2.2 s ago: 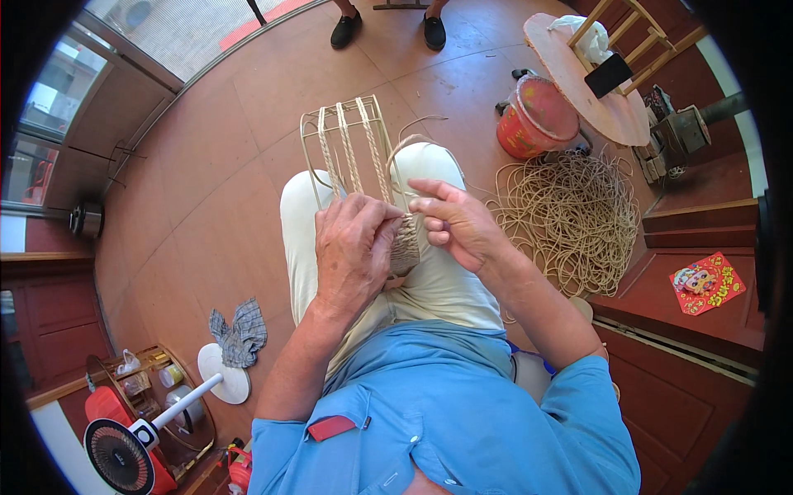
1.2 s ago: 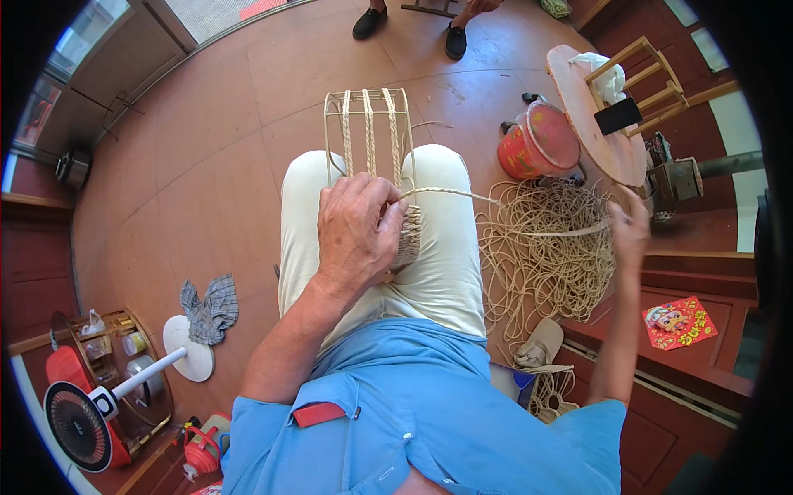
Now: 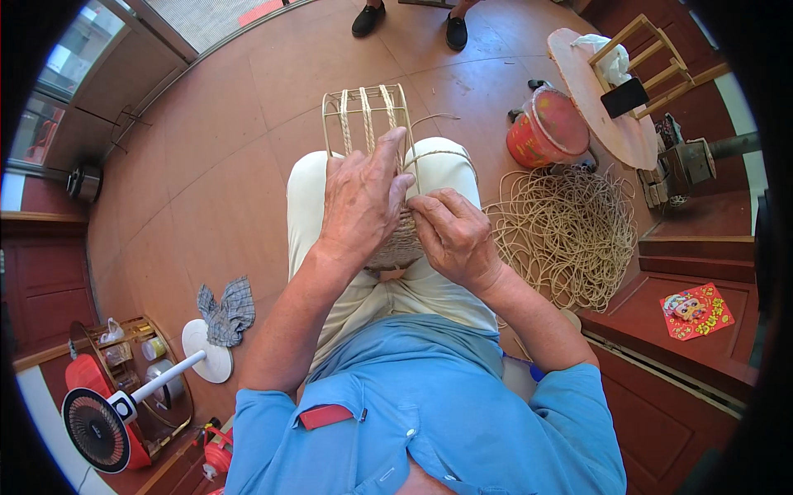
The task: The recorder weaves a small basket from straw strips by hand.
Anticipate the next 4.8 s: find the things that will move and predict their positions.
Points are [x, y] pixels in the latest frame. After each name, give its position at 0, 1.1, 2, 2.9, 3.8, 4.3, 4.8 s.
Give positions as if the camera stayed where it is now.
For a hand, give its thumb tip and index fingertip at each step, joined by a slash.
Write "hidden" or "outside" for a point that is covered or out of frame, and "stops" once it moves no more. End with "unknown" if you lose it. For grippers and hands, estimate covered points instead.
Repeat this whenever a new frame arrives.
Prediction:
long twisted straw weaving strand: [444, 152] [415, 172] [237, 226] [245, 248] [306, 161] [315, 165] [318, 160]
left hand: [406, 176]/[406, 135] [358, 189]/[360, 166] [145, 263]/[142, 253] [334, 198]/[341, 201] [342, 219]/[347, 215] [366, 218]/[366, 207] [369, 212]/[373, 203]
right hand: [422, 214]/[416, 202] [388, 234]/[375, 209] [339, 216]/[353, 220] [344, 218]/[361, 220] [376, 220]/[388, 218] [401, 192]/[411, 189] [381, 170]/[381, 142]

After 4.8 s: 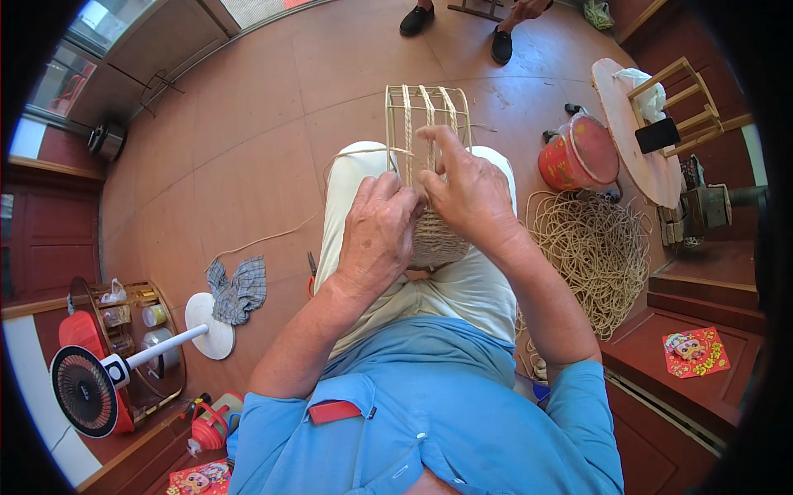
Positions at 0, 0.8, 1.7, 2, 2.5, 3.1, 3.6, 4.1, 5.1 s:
long twisted straw weaving strand: [369, 150] [457, 177] [465, 121] [464, 121] [463, 121] [485, 172] [497, 177] [519, 183] [600, 260]
left hand: [413, 209]/[418, 201] [428, 201]/[431, 192] [463, 203]/[458, 198] [464, 204]/[459, 198] [461, 204]/[460, 197] [462, 212]/[458, 207] [435, 187]/[442, 180] [456, 205]/[460, 200] [472, 213]/[467, 205]
right hand: [429, 170]/[433, 143] [485, 187]/[487, 177] [470, 178]/[477, 163] [465, 181]/[468, 163] [456, 177]/[468, 156] [510, 189]/[515, 181] [538, 183]/[537, 174] [579, 198]/[582, 190] [689, 294]/[689, 302]

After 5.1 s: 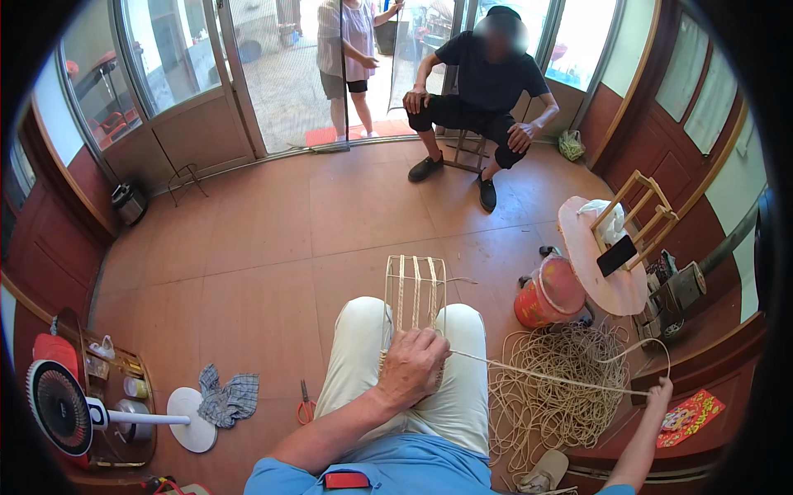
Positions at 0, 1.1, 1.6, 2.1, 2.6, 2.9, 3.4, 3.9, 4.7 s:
long twisted straw weaving strand: [570, 381] [468, 323] [466, 320] [465, 321] [441, 324] [437, 330] [440, 330] [366, 327] [196, 341]
left hand: [447, 356]/[443, 350] [432, 341]/[427, 338] [433, 323]/[428, 319] [431, 339]/[433, 317] [389, 337]/[390, 318] [402, 313]/[397, 309] [400, 326]/[397, 317] [336, 334]/[336, 312] [141, 316]/[141, 320]
right hand: [662, 377]/[663, 383] [440, 364]/[443, 344] [436, 360]/[436, 345] [434, 364]/[435, 354] [428, 354]/[424, 337] [409, 368]/[409, 343] [404, 368]/[405, 348] [397, 357]/[398, 343] [375, 348]/[385, 346]

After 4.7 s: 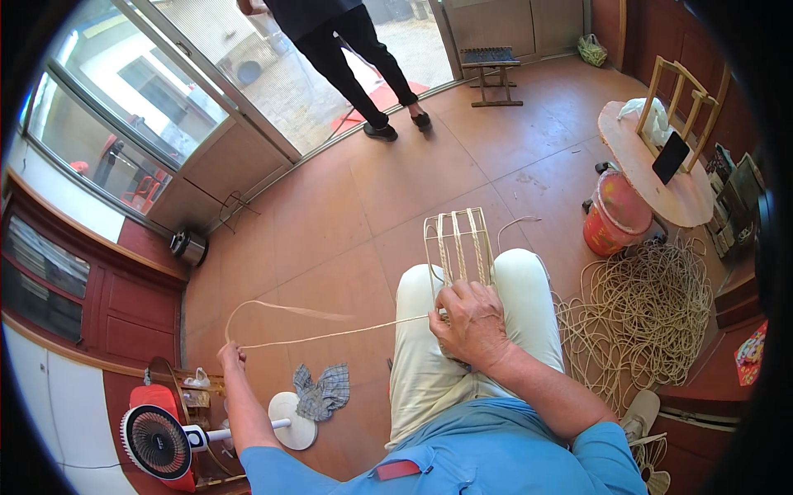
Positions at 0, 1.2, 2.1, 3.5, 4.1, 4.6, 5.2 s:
partly woven straw basket on a wire frame: [461, 278] [469, 277] [470, 288] stops
long twisted straw weaving strand: [291, 342] [376, 308] [413, 286] [450, 266] [459, 236] [456, 262] [489, 215]
left hand: [235, 335]/[237, 338] [439, 306]/[446, 303] [442, 310]/[446, 308] [443, 296]/[448, 296] [445, 306]/[450, 314] [443, 301]/[436, 296] [468, 293]/[460, 295]
right hand: [436, 313]/[446, 309] [451, 304]/[453, 289] [472, 317]/[474, 312] [462, 284]/[463, 272] [456, 302]/[447, 265] [504, 290]/[504, 281] [498, 254]/[507, 232]

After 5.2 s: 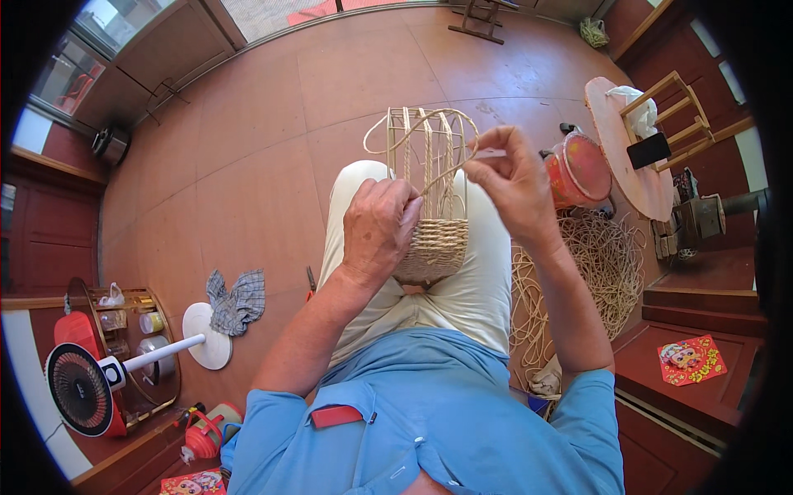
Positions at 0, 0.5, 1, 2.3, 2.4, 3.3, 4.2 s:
partly woven straw basket on a wire frame: [429, 198] [425, 196] [428, 192] [423, 187] stops
long twisted straw weaving strand: [466, 119] [436, 131] [461, 175] [504, 189] [526, 192] [505, 197] [463, 161]
left hand: [420, 201]/[411, 202] [421, 215]/[416, 214] [435, 229]/[451, 205] [476, 226]/[475, 215] [479, 227]/[476, 217] [453, 206]/[448, 204] [453, 203]/[447, 203]
right hand: [468, 164]/[482, 142] [427, 183]/[428, 129] [479, 198]/[477, 180] [565, 198]/[564, 192] [601, 204]/[604, 198] [519, 221]/[509, 208] [474, 198]/[464, 179]

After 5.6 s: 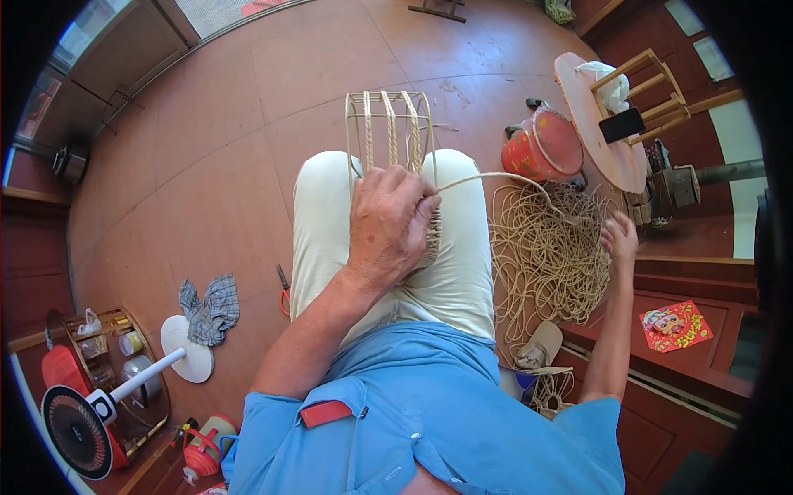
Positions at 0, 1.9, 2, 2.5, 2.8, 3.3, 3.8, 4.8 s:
long twisted straw weaving strand: [508, 176] [406, 163] [407, 165] [379, 174] [348, 183] [217, 229] [315, 200] [372, 163]
left hand: [436, 201]/[429, 198] [378, 154]/[373, 152] [381, 156]/[376, 151] [346, 200]/[346, 167] [323, 201]/[317, 163] [158, 253]/[154, 244] [335, 207]/[345, 209] [358, 200]/[358, 198]
right hand: [610, 219]/[610, 216] [396, 230]/[391, 197] [392, 235]/[390, 201] [392, 232]/[389, 206] [368, 222]/[367, 204] [356, 205]/[367, 204] [357, 205]/[369, 207] [407, 214]/[396, 202]

